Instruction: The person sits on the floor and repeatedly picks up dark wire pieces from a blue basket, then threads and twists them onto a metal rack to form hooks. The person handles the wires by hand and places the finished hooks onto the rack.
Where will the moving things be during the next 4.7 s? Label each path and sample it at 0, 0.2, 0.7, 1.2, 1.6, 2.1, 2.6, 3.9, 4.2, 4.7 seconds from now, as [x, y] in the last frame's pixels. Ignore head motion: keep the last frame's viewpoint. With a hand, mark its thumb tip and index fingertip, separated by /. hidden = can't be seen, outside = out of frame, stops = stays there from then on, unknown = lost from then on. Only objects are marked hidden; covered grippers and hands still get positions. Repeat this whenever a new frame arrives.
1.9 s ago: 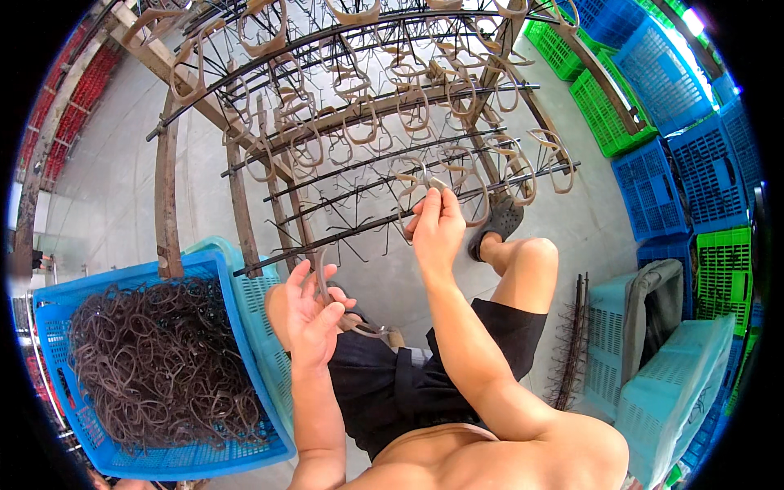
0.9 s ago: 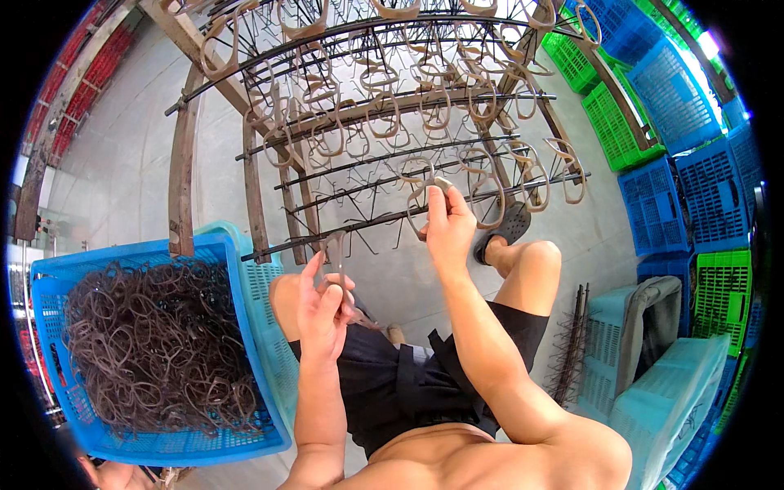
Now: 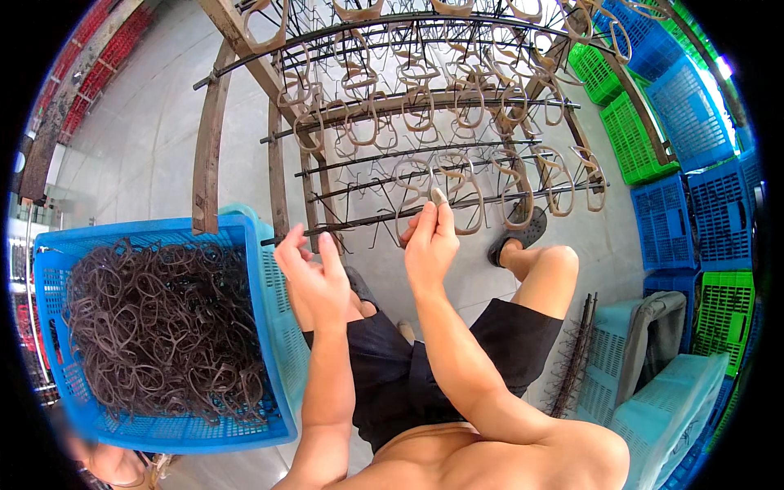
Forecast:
brown eyeglass frame: [416, 198] [409, 200] [387, 204] [415, 205] [411, 206] [405, 206] [405, 206] [405, 206] [405, 206] [373, 227]
brown eyeglass frame: hidden hidden hidden hidden hidden [288, 304] [344, 217] [330, 214] [333, 212] hidden
left hand: [325, 236]/[304, 226] [319, 232]/[317, 225] [321, 235]/[322, 229] [222, 278]/[216, 276] [233, 266]/[229, 267] [291, 315]/[283, 316] [312, 231]/[312, 225] [311, 229]/[322, 234] [318, 228]/[328, 235] [260, 257]/[258, 259]
right hand: [428, 207]/[422, 208] [428, 204]/[417, 216] [397, 205]/[395, 199] [418, 207]/[415, 217] [407, 234]/[421, 217] [326, 296]/[328, 277] [363, 230]/[359, 226] [337, 223]/[334, 230] [342, 224]/[340, 222] [372, 253]/[380, 241]

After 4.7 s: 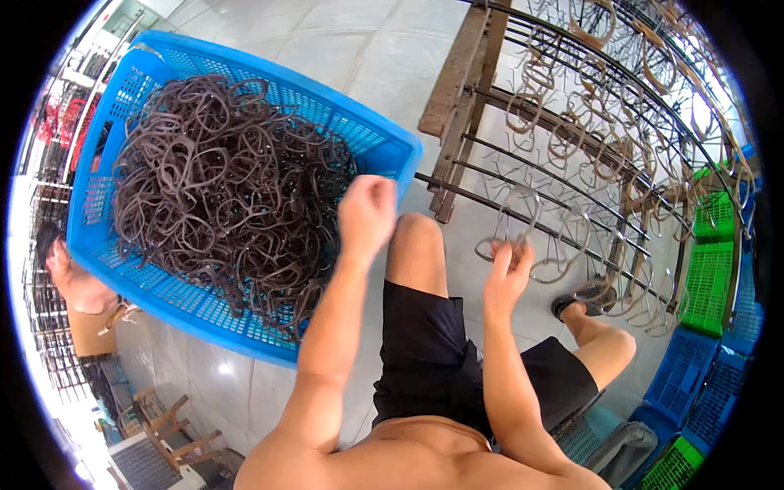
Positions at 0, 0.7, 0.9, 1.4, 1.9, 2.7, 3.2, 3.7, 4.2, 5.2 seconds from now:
brown eyeglass frame: [511, 224] [491, 214] stops
bunch of brown eyeglass frames: hidden hidden hidden [272, 204] [345, 234] [576, 346] [600, 314] [569, 356] [561, 351] [575, 344]
brown eyeglass frame: hidden hidden hidden hidden hidden [602, 336] [641, 360] [663, 293] stops
left hand: [403, 187]/[397, 188] [330, 206]/[328, 204] [309, 206]/[310, 206] [265, 210]/[261, 222] [377, 266]/[382, 284] [557, 387]/[573, 394] [573, 358]/[596, 359] [555, 353]/[569, 326] [548, 349]/[552, 339] [563, 324]/[563, 325]
right hand: [505, 247]/[513, 240] [486, 289]/[490, 283] [458, 286]/[462, 275] [332, 232]/[331, 216] [426, 263]/[414, 261] [588, 358]/[591, 348] [643, 371]/[650, 360] [674, 304]/[668, 304] [674, 301]/[667, 299] [673, 297]/[669, 289]

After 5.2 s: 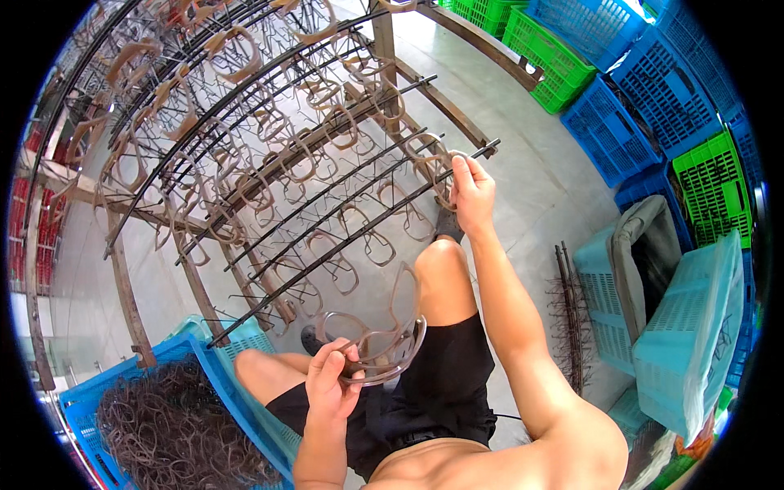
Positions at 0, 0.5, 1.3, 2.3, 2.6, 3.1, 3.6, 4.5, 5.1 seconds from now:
bunch of brown eyeglass frames: [374, 341] [375, 358] [366, 317] [365, 345] [368, 345] [346, 346] [325, 356] [327, 358] [320, 347]
brown eyeglass frame: hidden hidden [353, 270] [400, 186] [393, 191] [389, 196] stops
brown eyeglass frame: hidden hidden hidden hidden hidden hidden [364, 308] [346, 227] [346, 227]
left hand: [329, 351]/[340, 344] [326, 341]/[346, 335] [373, 336]/[383, 327] [339, 352]/[340, 345] [342, 355]/[349, 351] [325, 363]/[334, 354] [303, 363]/[305, 344] [309, 375]/[315, 366] [298, 381]/[312, 376]
right hand: [455, 160]/[447, 159] [402, 317]/[397, 310] [388, 295]/[389, 267] [422, 183]/[418, 181] [408, 187]/[401, 188] [403, 189]/[400, 185] [359, 294]/[364, 302] [349, 223]/[351, 224] [351, 215]/[350, 218]

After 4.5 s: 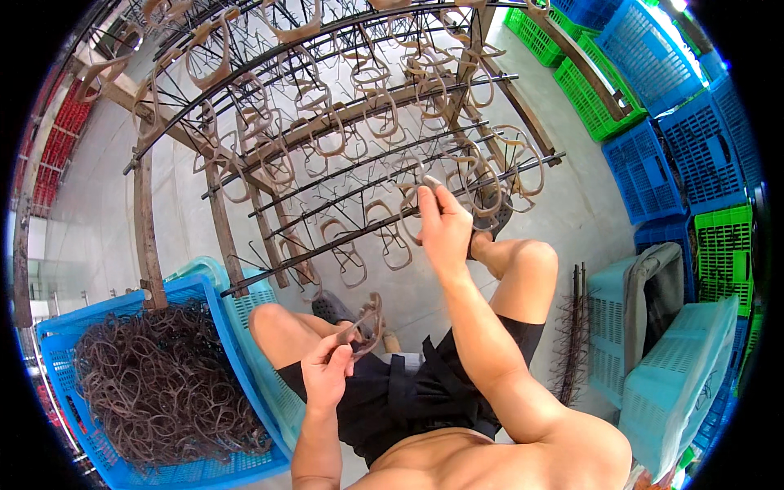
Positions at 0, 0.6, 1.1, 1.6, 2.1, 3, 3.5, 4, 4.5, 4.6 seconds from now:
bunch of brown eyeglass frames: [365, 328] [366, 315] [344, 349] hidden hidden hidden hidden hidden hidden hidden
brown eyeglass frame: hidden hidden [386, 323] [361, 220] [346, 225] [350, 223] [351, 224] [351, 225] [362, 221] [356, 230]
brown eyeglass frame: hidden hidden hidden [297, 342] [307, 334] [328, 333] [328, 333] [327, 335] [324, 340] [326, 349]
left hand: [343, 345]/[349, 336] [335, 350]/[348, 346] [310, 332]/[327, 330] [278, 347]/[279, 339] [283, 348]/[295, 345] [303, 348]/[314, 341] [293, 343]/[309, 338] [290, 344]/[307, 339] [290, 348]/[306, 343] [285, 349]/[304, 345]
right hand: [423, 192]/[421, 194] [430, 185]/[423, 187] [394, 310]/[396, 309] [382, 211]/[375, 224] [356, 224]/[357, 216] [360, 215]/[357, 218] [365, 222]/[364, 220] [360, 223]/[362, 225] [368, 236]/[376, 227] [352, 271]/[363, 256]

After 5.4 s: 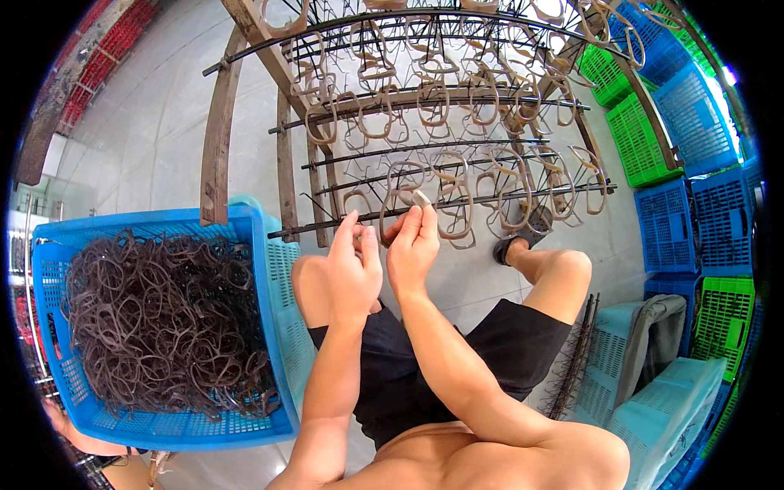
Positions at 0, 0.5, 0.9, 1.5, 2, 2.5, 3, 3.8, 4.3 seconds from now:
brown eyeglass frame: [402, 202] [412, 251] [415, 209] [390, 201] [383, 202] [401, 211] [388, 210] stops
brown eyeglass frame: hidden hidden hidden hidden hidden hidden [250, 286] [350, 212] [333, 214]
left hand: [367, 230]/[355, 214] [370, 290]/[370, 271] [338, 244]/[335, 235] [364, 227]/[370, 218] [365, 222]/[371, 223] [232, 258]/[231, 262] [259, 320]/[268, 315] [311, 226]/[316, 223] [300, 234]/[311, 231]
right hand: [413, 209]/[405, 222] [440, 272]/[463, 242] [423, 227]/[423, 217] [407, 215]/[403, 211] [395, 216]/[399, 200] [403, 232]/[417, 216] [257, 306]/[258, 283] [355, 218]/[355, 210] [332, 227]/[336, 212]

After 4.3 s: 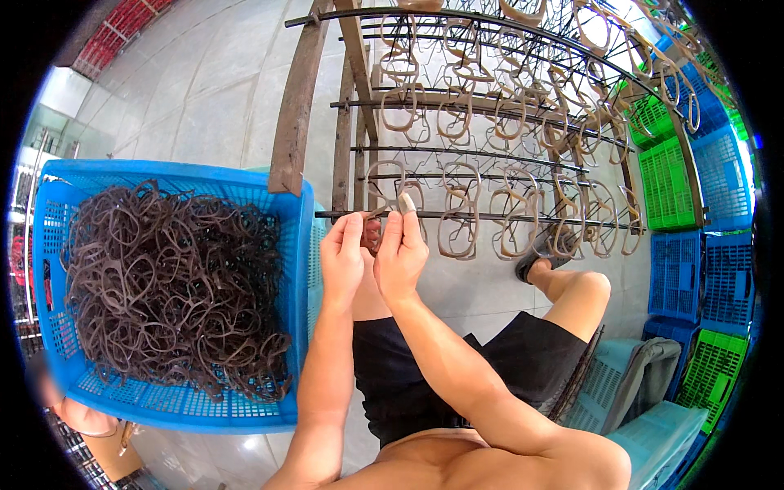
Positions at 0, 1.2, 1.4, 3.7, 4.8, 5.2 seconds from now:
brown eyeglass frame: [387, 203] [368, 206] [365, 206] hidden hidden hidden
black metal rod with wire hooks: [484, 217] [505, 213] [516, 215] hidden hidden hidden
black metal rod with wire hooks: [469, 176] [469, 176] [469, 176] [469, 176] [481, 199] [494, 215]
left hand: [354, 218]/[365, 216] [352, 173]/[350, 186] [337, 211]/[332, 195] unknown
right hand: [392, 217]/[396, 202] [412, 293]/[421, 257] [576, 314]/[574, 299] unknown

